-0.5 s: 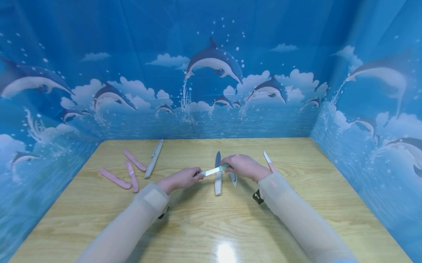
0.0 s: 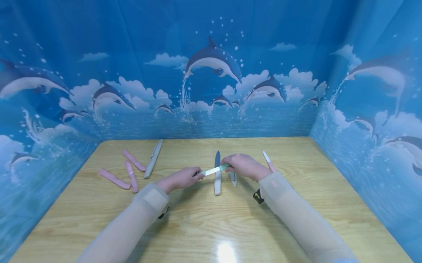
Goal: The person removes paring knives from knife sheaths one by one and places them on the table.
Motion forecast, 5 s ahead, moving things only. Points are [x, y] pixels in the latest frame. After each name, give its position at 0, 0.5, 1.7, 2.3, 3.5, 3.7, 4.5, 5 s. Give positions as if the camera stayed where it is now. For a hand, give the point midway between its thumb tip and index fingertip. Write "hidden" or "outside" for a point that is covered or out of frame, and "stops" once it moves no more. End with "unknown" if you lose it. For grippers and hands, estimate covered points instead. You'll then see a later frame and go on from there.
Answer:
green-handled paring knife: [204, 173] [201, 172] [194, 164] [192, 163] [193, 164] stops
green knife sheath: [225, 167] [229, 165] [220, 159] [211, 163] hidden hidden [202, 180] [202, 181]
left hand: [203, 178] [200, 176] [191, 168] [189, 170] stops
right hand: [222, 170] [226, 167] [219, 163] [210, 168] [201, 171] [201, 172] stops

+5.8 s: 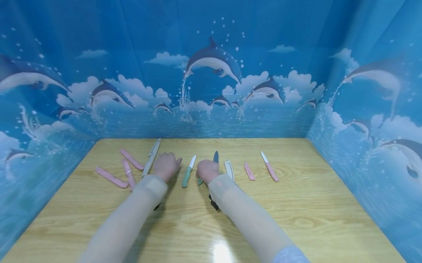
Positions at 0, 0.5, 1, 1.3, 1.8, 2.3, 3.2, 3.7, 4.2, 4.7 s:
white-handled knife with dark blade: [150, 159] [150, 159] [150, 159] [150, 159] [150, 159] [157, 153] [157, 151] [158, 150] [159, 150] [165, 150]
white knife sheath: [156, 148] [156, 148] [156, 148] [156, 148] [156, 148] [157, 148] [158, 146] [160, 145] [162, 144] [173, 143]
left hand: [175, 159] [161, 151] [151, 153] [151, 156] [152, 162] [149, 166] [150, 159] unknown
right hand: [201, 176] [201, 176] [201, 176] [201, 176] [201, 176] [201, 176] [201, 176] [199, 175] [203, 166] [223, 153]

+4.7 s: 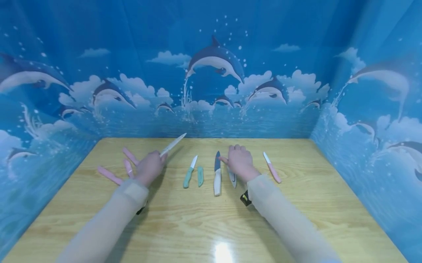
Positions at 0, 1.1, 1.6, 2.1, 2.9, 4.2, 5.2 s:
white-handled knife with dark blade: [164, 152] [199, 165] [204, 169] stops
white knife sheath: [174, 143] [213, 161] [216, 167] [216, 169] [217, 170] [219, 169] [223, 167]
left hand: [162, 158] [194, 171] [201, 174] [204, 175] [205, 175] [205, 175] [201, 173]
right hand: [225, 153] [220, 157] [216, 162] [214, 166] [215, 171] [218, 173] [222, 171]

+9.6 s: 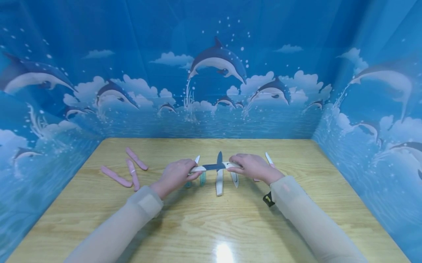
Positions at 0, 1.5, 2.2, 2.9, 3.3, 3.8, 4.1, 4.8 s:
white-handled knife with dark blade: [204, 168] [202, 167] [201, 167] [190, 161] [186, 158] [181, 160] [177, 161] [173, 164]
white knife sheath: [232, 165] [235, 165] [237, 163] [244, 155] [237, 156] [223, 157] [217, 165] [190, 170]
left hand: [198, 172] [195, 172] [194, 172] [185, 167] [179, 167] [175, 168] [172, 171] [169, 172]
right hand: [227, 167] [230, 165] [231, 164] [239, 156] [233, 157] [219, 158] [211, 162] [186, 165]

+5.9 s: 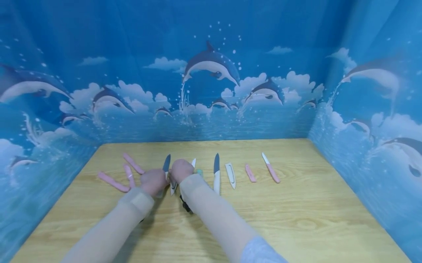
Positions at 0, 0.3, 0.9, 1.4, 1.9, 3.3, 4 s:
pink sheathed paring knife: [134, 164] [134, 164] [134, 164] [134, 164] [134, 164] [134, 158] [143, 155]
left hand: [163, 185] [163, 185] [164, 183] [165, 181] [145, 163] [137, 163] [140, 163]

